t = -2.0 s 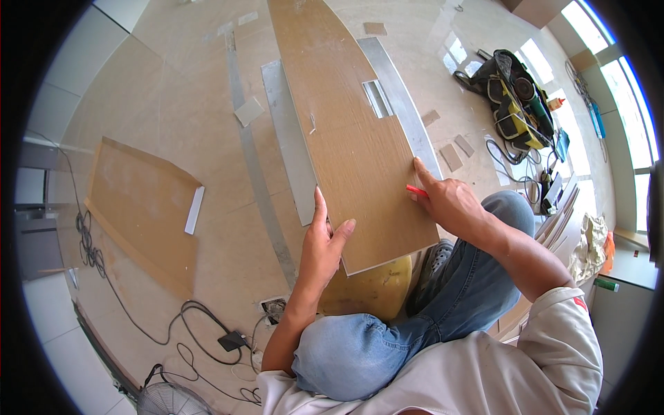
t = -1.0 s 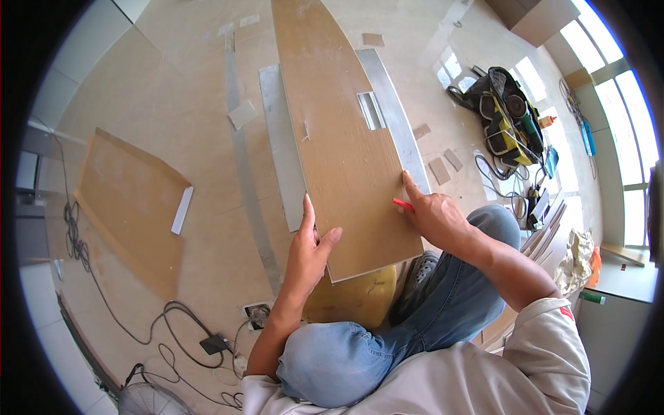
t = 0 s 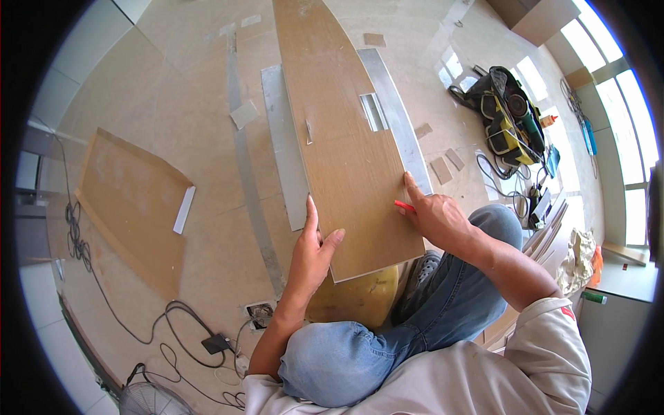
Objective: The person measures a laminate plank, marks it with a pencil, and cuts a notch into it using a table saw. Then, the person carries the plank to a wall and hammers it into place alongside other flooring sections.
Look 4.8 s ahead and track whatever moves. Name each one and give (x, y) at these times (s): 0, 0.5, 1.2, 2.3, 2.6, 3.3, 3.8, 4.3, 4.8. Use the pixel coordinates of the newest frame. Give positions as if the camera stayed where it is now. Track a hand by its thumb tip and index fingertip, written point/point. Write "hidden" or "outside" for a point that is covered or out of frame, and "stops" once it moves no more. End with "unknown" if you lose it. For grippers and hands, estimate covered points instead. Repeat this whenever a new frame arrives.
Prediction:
notched wood-grain laminate plank: (332, 120) (332, 121) (333, 123) (334, 130) (335, 131) (329, 119) (308, 110) (291, 111) (288, 111)
red pencil: (408, 207) (407, 207) (408, 211) (411, 222) (411, 225) (416, 206) (388, 200) (364, 200) (335, 226)
left hand: (341, 231)/(308, 199) (341, 232)/(306, 199) (342, 234)/(310, 203) (339, 248)/(309, 211) (346, 246)/(312, 214) (336, 232)/(306, 199) (304, 226)/(281, 200) (285, 227)/(264, 201) (259, 240)/(238, 214)
right hand: (407, 209)/(413, 175) (406, 209)/(413, 175) (408, 212)/(413, 177) (418, 223)/(417, 186) (418, 225)/(417, 188) (409, 213)/(414, 177) (381, 207)/(387, 170) (364, 206)/(370, 170) (352, 233)/(349, 186)

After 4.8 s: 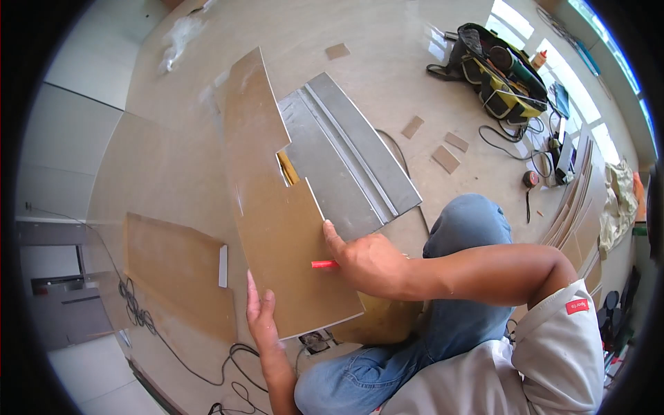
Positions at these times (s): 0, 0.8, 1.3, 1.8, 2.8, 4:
red pencil: (328, 265) (356, 244) (362, 244) (362, 244) (364, 245) (358, 239)
left hand: (270, 291)/(252, 271) (308, 282)/(272, 263) (312, 281)/(278, 262) unknown
right hand: (346, 266)/(331, 224) (363, 247)/(352, 209) (360, 250)/(354, 210) (372, 244)/(358, 208) (360, 249)/(355, 209) (354, 248)/(348, 208)

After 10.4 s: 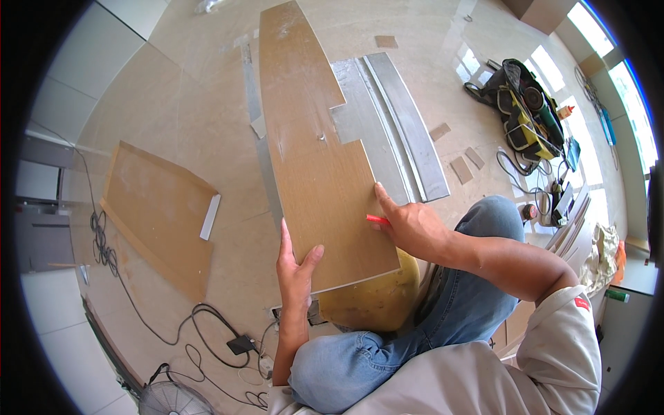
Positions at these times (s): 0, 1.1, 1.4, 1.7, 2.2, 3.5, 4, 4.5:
notched wood-grain laminate plank: (300, 126) (301, 133) (301, 136) (303, 138) (302, 140) (323, 111) (341, 114) (366, 118)
red pencil: (381, 221) (384, 233) (384, 237) (384, 240) (386, 242) (449, 272) (515, 318) (572, 249)
right hand: (377, 225)/(382, 185) (389, 237)/(388, 196) (385, 241)/(387, 199) (395, 241)/(388, 202) (395, 242)/(389, 204) (429, 251)/(423, 256) (488, 319)/(487, 279) (560, 250)/(557, 239)

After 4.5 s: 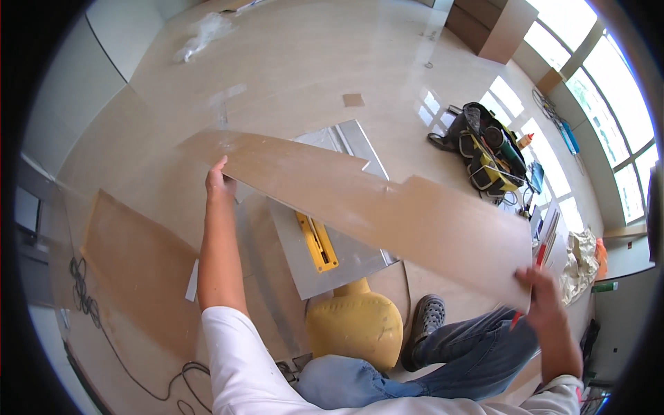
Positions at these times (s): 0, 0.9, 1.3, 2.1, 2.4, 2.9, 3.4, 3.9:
notched wood-grain laminate plank: (338, 192) (277, 194) (278, 198) (279, 202) stops
red pencil: (533, 275) (426, 182) (420, 191) stops
left hand: (224, 154)/(229, 153) (174, 243)/(171, 236) (177, 250)/(176, 243) (182, 256)/(180, 248) stops
right hand: (522, 279)/(519, 270) (420, 156)/(418, 159) (407, 166)/(405, 171) (407, 172)/(403, 177) stops

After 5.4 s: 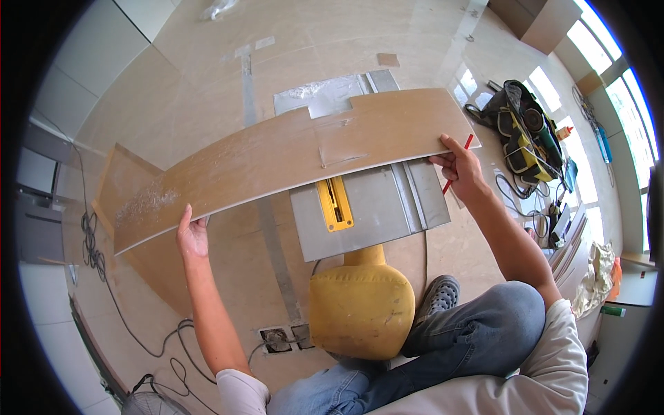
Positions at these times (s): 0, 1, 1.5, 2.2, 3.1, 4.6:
notched wood-grain laminate plank: (298, 149) (298, 153) (299, 157) (301, 163) (299, 164) (265, 162)
red pencil: (458, 164) (460, 168) (461, 173) (463, 180) (466, 179) (458, 163)
left hand: (188, 205)/(188, 197) (188, 209)/(188, 200) (187, 214)/(187, 206) (189, 218)/(188, 210) (187, 220)/(186, 212) (163, 219)/(165, 212)

